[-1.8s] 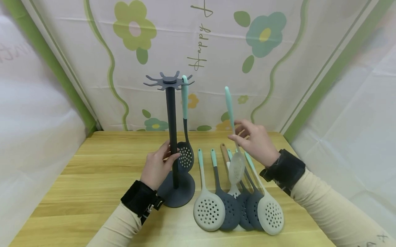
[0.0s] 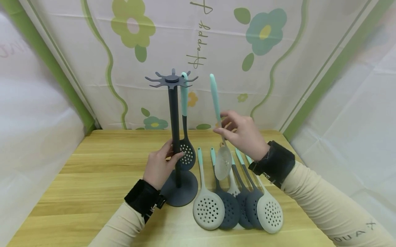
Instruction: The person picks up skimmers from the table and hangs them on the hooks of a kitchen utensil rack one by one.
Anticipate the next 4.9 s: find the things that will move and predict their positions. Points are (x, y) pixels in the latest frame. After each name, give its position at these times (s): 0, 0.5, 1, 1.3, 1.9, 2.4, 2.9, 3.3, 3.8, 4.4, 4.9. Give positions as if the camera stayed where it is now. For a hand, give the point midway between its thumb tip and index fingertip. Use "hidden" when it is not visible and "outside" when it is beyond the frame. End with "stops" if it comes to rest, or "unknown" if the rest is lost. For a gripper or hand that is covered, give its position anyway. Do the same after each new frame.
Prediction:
light gray skimmer with mint handle: (220, 126) (218, 126) (213, 124) (212, 124) (210, 124) (209, 125) (206, 128) (204, 128) (200, 127) (197, 127) (195, 126)
right hand: (217, 124) (215, 123) (211, 121) (209, 121) (207, 121) (205, 123) (202, 125) (200, 125) (197, 127) (192, 127) (191, 128)

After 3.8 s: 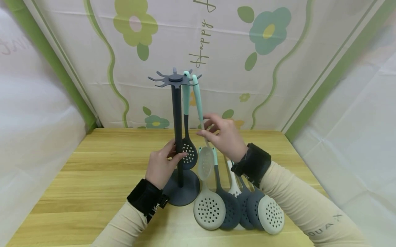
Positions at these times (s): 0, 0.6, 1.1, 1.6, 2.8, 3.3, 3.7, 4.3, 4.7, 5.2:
right hand: (199, 126) (194, 126) (193, 127) (198, 132) (218, 135) (230, 138) (234, 143) (237, 145) (240, 147) (244, 150)

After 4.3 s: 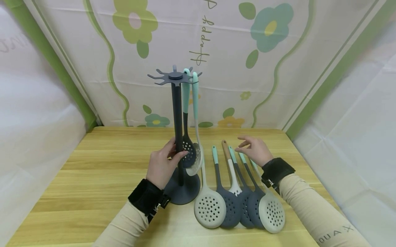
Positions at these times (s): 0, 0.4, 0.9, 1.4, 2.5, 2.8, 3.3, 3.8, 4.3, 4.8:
right hand: (238, 144) (241, 146) (245, 149) (248, 155) (256, 167) (257, 169) (257, 172) (258, 177) stops

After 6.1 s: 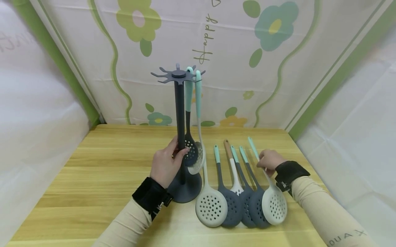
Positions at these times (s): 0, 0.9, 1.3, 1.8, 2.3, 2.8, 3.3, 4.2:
light gray skimmer with mint handle: (267, 178) (265, 173) (266, 169) (266, 168) (265, 165) (265, 163) (264, 161) (262, 158)
right hand: (259, 165) (255, 157) (257, 153) (258, 152) (257, 149) (258, 146) (258, 145) (255, 143)

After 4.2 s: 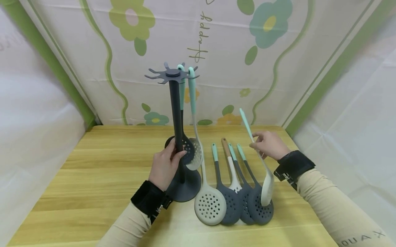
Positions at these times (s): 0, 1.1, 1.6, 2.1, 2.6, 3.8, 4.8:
light gray skimmer with mint handle: (260, 156) (255, 154) (254, 152) (253, 151) (253, 149) (244, 144) (238, 137)
right hand: (252, 141) (247, 140) (247, 138) (246, 137) (245, 135) (239, 134) (234, 133)

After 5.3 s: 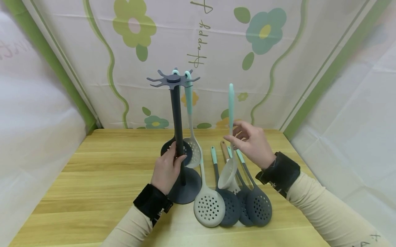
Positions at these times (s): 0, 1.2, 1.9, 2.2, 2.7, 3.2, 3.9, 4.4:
light gray skimmer with mint handle: (232, 137) (227, 132) (223, 129) (221, 129) (218, 126) (214, 126) (211, 124) (209, 126)
right hand: (228, 134) (223, 130) (219, 127) (217, 127) (213, 126) (209, 125) (205, 123) (204, 124)

